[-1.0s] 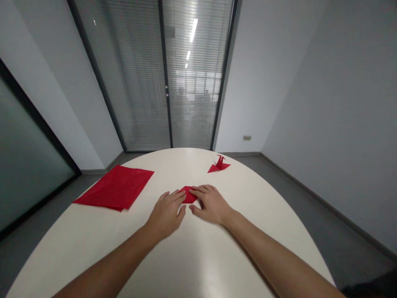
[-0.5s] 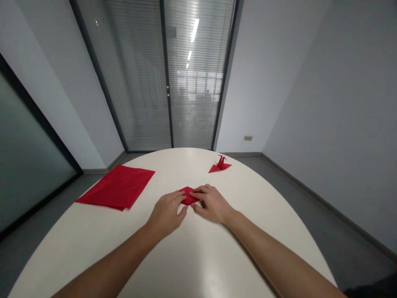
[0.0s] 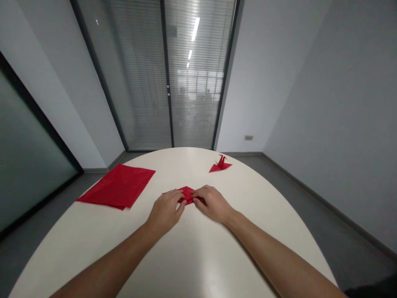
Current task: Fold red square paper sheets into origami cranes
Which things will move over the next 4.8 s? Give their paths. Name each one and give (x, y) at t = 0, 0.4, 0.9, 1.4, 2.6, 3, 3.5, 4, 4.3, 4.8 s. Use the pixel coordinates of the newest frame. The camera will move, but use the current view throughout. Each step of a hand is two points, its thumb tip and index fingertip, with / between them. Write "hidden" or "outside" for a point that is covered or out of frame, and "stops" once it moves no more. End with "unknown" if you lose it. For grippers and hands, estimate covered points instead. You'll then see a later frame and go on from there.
left hand: (183, 201)/(186, 199) (180, 199)/(183, 197) (179, 201)/(188, 200) (184, 202)/(185, 200) (189, 209)/(186, 194) (187, 208)/(189, 198) (187, 208)/(191, 200) (189, 211)/(195, 202) (188, 212)/(196, 205) (188, 211)/(197, 207)
right hand: (195, 199)/(190, 200) (198, 199)/(190, 197) (198, 200)/(188, 200) (198, 204)/(188, 205) (196, 208)/(188, 201) (201, 204)/(188, 199) (198, 199)/(189, 196) (197, 200)/(190, 191) (198, 196)/(191, 194) (198, 198)/(192, 196)

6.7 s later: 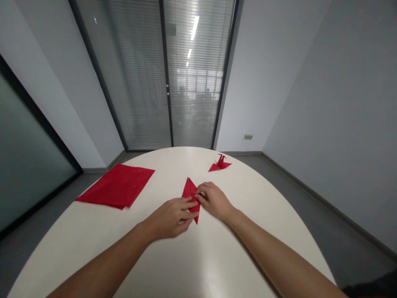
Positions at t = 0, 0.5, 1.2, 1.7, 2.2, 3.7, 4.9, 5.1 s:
left hand: (189, 220)/(199, 217) (190, 227)/(198, 227) (189, 205)/(188, 198) (182, 204)/(188, 200) (179, 204)/(186, 202) (183, 198)/(188, 194) (178, 197)/(183, 196) (179, 202)/(185, 196)
right hand: (197, 195)/(196, 197) (198, 196)/(196, 197) (198, 201)/(189, 195) (197, 200)/(188, 195) (195, 201)/(187, 197) (194, 195)/(189, 195) stops

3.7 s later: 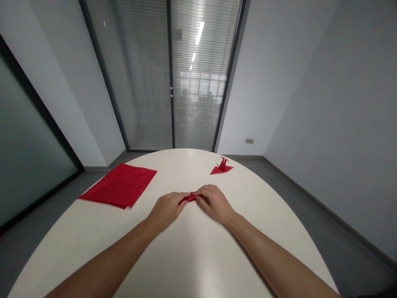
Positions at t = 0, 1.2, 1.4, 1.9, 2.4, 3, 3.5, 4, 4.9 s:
left hand: (186, 200)/(191, 196) (182, 199)/(187, 198) (183, 204)/(188, 198) (182, 197)/(185, 196) (182, 193)/(186, 192) (186, 194)/(188, 194) (183, 195)/(185, 199) (183, 198)/(182, 201) (186, 204)/(190, 203)
right hand: (198, 197)/(193, 197) (201, 202)/(194, 196) (203, 201)/(195, 198) (198, 203)/(193, 194) (196, 195)/(195, 192) (196, 194)/(197, 185) (199, 195)/(199, 180) (193, 206)/(185, 199) (196, 203)/(191, 198)

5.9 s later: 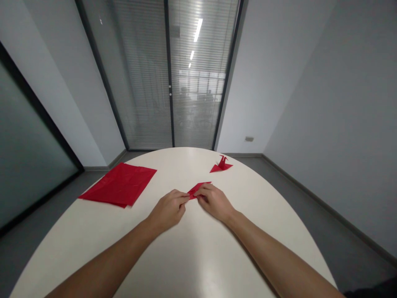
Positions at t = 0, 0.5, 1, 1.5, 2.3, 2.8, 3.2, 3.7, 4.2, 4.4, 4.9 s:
partly folded red origami paper: (194, 192) (195, 183) (193, 190) (193, 192) stops
left hand: (183, 203)/(194, 199) (188, 213)/(194, 195) (186, 207)/(194, 202) (180, 202)/(178, 208) (185, 204)/(188, 203) (186, 208)/(196, 203) (187, 210)/(195, 206) (187, 211)/(195, 208) (186, 210)/(194, 206) (186, 208)/(194, 204) (184, 200)/(185, 200)
right hand: (199, 196)/(193, 197) (190, 210)/(188, 189) (190, 212)/(191, 189) (190, 212)/(192, 188) (192, 212)/(193, 188) (193, 210)/(193, 189) (192, 210)/(192, 189) (192, 209)/(195, 186) (192, 213)/(193, 188) (194, 208)/(195, 187) (197, 203)/(194, 188)

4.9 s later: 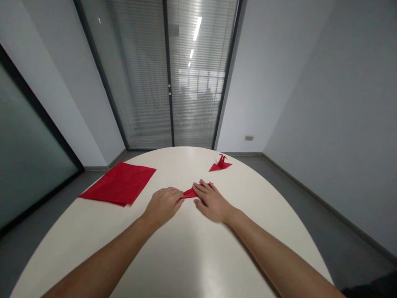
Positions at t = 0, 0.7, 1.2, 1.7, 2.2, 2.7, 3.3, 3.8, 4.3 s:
right hand: (195, 201)/(192, 186) (193, 200)/(194, 185) (190, 209)/(187, 189) (193, 201)/(193, 186) (194, 200)/(197, 184) (196, 198)/(191, 189) (195, 193)/(195, 196) (197, 193)/(193, 195) (196, 197)/(193, 196)

